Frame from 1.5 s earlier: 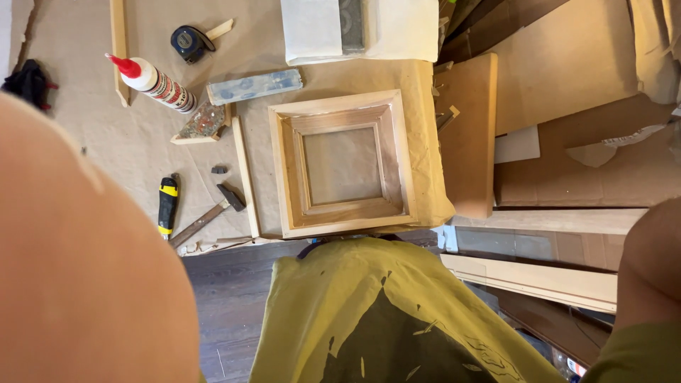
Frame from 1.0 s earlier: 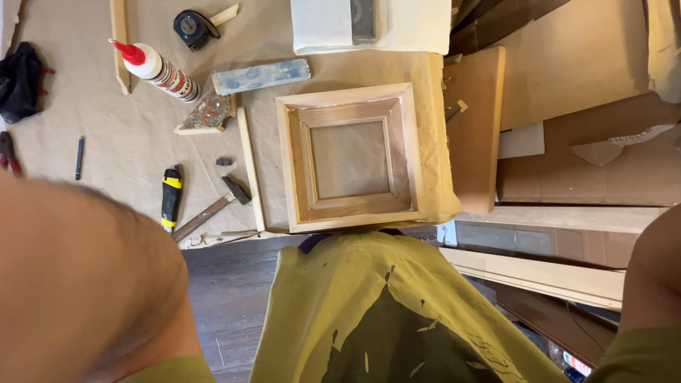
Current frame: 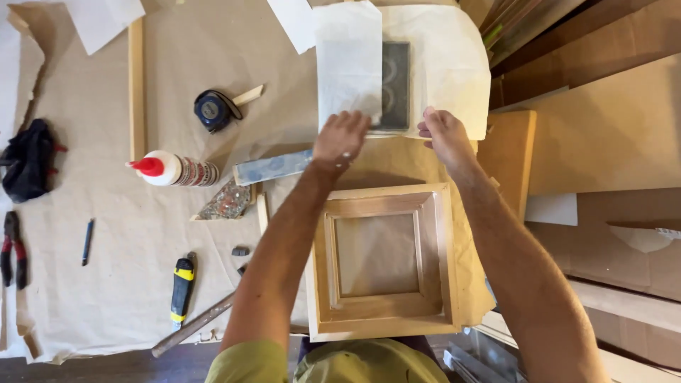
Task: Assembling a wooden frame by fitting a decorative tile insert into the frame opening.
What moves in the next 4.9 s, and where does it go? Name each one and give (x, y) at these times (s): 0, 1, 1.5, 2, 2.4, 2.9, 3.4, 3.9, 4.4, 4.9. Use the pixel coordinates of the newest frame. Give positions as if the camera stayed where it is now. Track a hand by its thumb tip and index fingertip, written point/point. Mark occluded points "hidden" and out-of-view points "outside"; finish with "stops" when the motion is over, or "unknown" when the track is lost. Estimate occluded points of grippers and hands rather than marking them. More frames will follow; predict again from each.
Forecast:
square wooden frame: (380, 262) (380, 262) (380, 262) (376, 258) (383, 247) (396, 281) (384, 256) stops
gray flower-pattern tile: (392, 85) (365, 89) (364, 102) stops
white wrapping paper: (410, 72) (369, 110) stops
blue rectangular sanding block: (279, 167) (279, 167) (279, 167) (279, 167) (279, 167) (279, 167) (279, 167) (279, 167) (286, 150) (153, 249)
left hand: (359, 131)/(362, 122) (328, 100)/(318, 100) (290, 231)/(289, 230) (309, 260)/(305, 259) (308, 278)/(302, 257) (293, 302)/(302, 267) (308, 287)/(294, 255) (307, 266)/(291, 239) (269, 167)/(276, 150) (160, 273)/(131, 255)
right hand: (429, 106)/(427, 116) (403, 100)/(408, 99) (485, 190)/(479, 193) (459, 255)/(447, 259) (469, 268)/(470, 256) (498, 277)/(481, 250) (458, 289)/(470, 246) (457, 286)/(474, 249) (474, 292)/(488, 265) (466, 291)/(481, 268)

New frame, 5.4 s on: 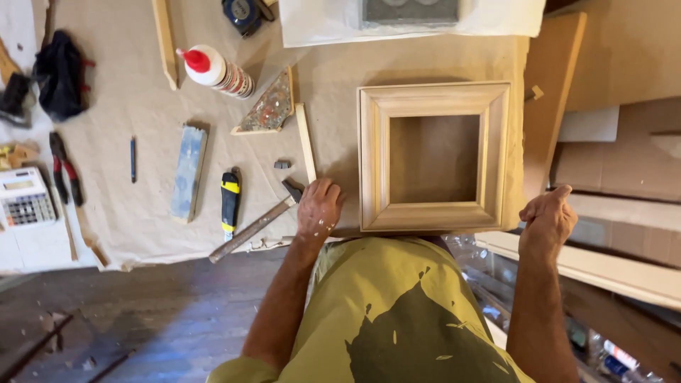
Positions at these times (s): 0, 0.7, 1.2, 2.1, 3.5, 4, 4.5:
square wooden frame: (433, 159) (433, 159) (433, 159) (434, 136) outside outside outside
short wooden strip: (310, 165) (271, 166) stops
left hand: (346, 193)/(336, 194) (325, 184)/(318, 177) (350, 153)/(346, 158) (358, 147)/(351, 133) outside outside (335, 152)/(331, 176)
right hand: (570, 185)/(540, 217) (531, 182)/(530, 178) (513, 140)/(513, 136) (502, 151)/(515, 138) outside outside (432, 154)/(433, 178)

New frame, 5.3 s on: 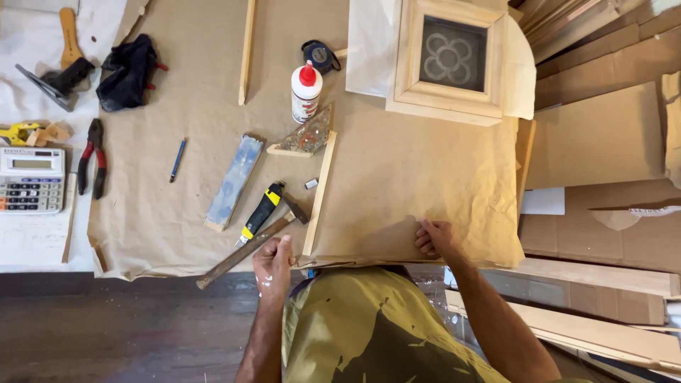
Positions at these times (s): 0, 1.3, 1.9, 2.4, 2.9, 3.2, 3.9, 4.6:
left hand: (290, 235)/(292, 260) (352, 204)/(346, 191) (376, 124)/(363, 119) (372, 187)/(360, 164) (371, 189)/(364, 166) stops
right hand: (421, 219)/(418, 234) (426, 219)/(420, 230) (504, 129)/(501, 133) (485, 179)/(490, 166) stops

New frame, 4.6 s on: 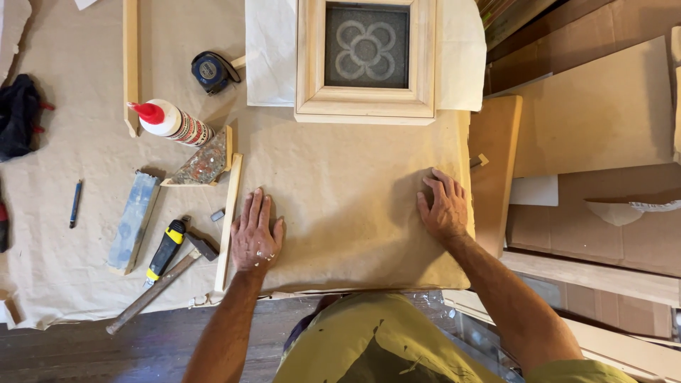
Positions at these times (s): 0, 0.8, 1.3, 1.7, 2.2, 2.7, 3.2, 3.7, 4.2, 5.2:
square wooden frame: (366, 48) (366, 48) (366, 48) (366, 48) (366, 48) (366, 48) (366, 48) (366, 48) (364, 46) (268, 215)
left hand: (281, 220)/(269, 197) (282, 220)/(270, 197) (282, 220)/(270, 198) (282, 220)/(270, 197) (282, 220)/(269, 197) (282, 220)/(269, 198) (282, 219)/(270, 198) (282, 148)/(266, 133) (306, 76)/(294, 75) (267, 260)/(267, 235)
right hand: (420, 196)/(426, 181) (420, 196)/(426, 181) (420, 196)/(426, 182) (419, 196)/(426, 182) (419, 196)/(426, 181) (419, 196)/(426, 182) (419, 197)/(427, 182) (439, 131)/(448, 121) (415, 76)/(433, 70) (403, 100)/(404, 63)

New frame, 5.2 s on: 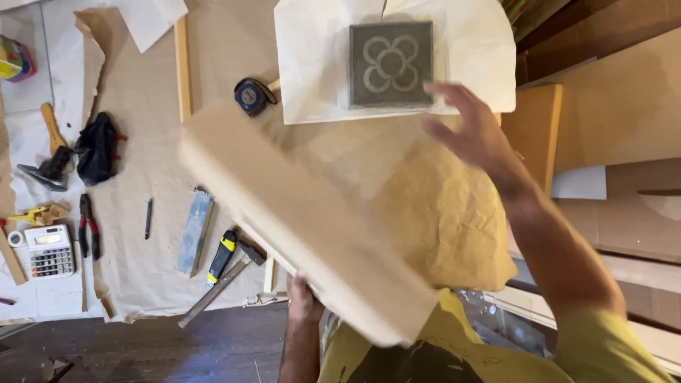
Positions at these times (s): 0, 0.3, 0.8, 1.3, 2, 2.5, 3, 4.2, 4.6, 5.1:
square wooden frame: (306, 226) (172, 285) (153, 336) (161, 326) (165, 322) (174, 315) (294, 258) (411, 223) stops
gray flower-pattern tile: (390, 65) (387, 62) (413, 84) (412, 126) (418, 218) (411, 222) stops
white wrapping paper: (395, 60) (398, 54) (429, 64) (428, 98) (426, 187) (405, 203) stops
left hand: (308, 267)/(306, 243) (310, 244)/(307, 223) (283, 273)/(283, 254) (279, 308)/(279, 286) (266, 326)/(267, 306) (270, 338)/(269, 316) (291, 321)/(288, 298) (372, 239)/(347, 232) (368, 241)/(346, 234) (366, 239)/(345, 230)
right hand: (424, 124)/(424, 90) (371, 64)/(384, 22) (383, 53)/(383, 21) (387, 101)/(383, 71) (405, 198)/(396, 176) (327, 248)/(320, 223) (407, 296)/(391, 266) (469, 226)/(468, 221) stops

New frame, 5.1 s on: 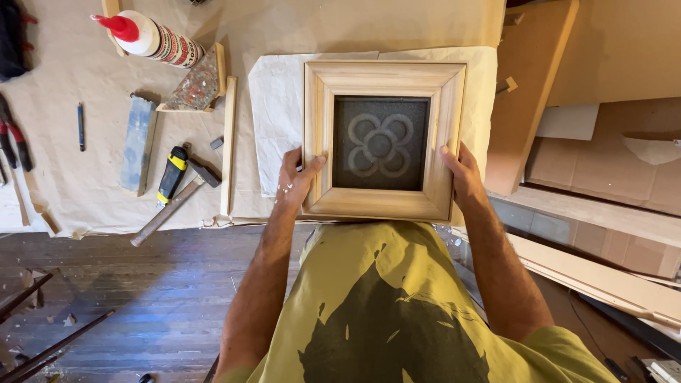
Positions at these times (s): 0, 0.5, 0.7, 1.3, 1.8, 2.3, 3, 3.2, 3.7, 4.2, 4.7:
square wooden frame: (381, 141) (380, 141) (381, 143) (380, 142) (393, 19) outside (389, 4) stops
gray flower-pattern tile: (380, 145) (380, 145) (380, 145) (380, 145) (380, 145) (380, 145) (380, 145) (380, 145) (380, 145) (383, 146) (327, 158)
speckled trapezoid block: (198, 84) (198, 84) (198, 84) (198, 84) (198, 84) (198, 84) (199, 82) (227, 109) (292, 130) (283, 125) (283, 125)
left hand: (326, 158)/(306, 149) (331, 164)/(307, 150) (328, 164)/(305, 149) (326, 163)/(305, 149) (318, 68)/(293, 46) outside (214, 108)/(173, 84) (246, 145)/(203, 129) (322, 161)/(300, 142) (355, 168)/(334, 153) (277, 166)/(276, 154)
right hand: (440, 145)/(439, 140) (436, 151)/(451, 137) (434, 155)/(451, 139) (432, 155)/(446, 141) (469, 40)/(481, 40) outside (458, 115)/(465, 104) (448, 136)/(456, 125) (428, 144)/(439, 134) (410, 147)/(428, 131) (361, 148)/(367, 136)

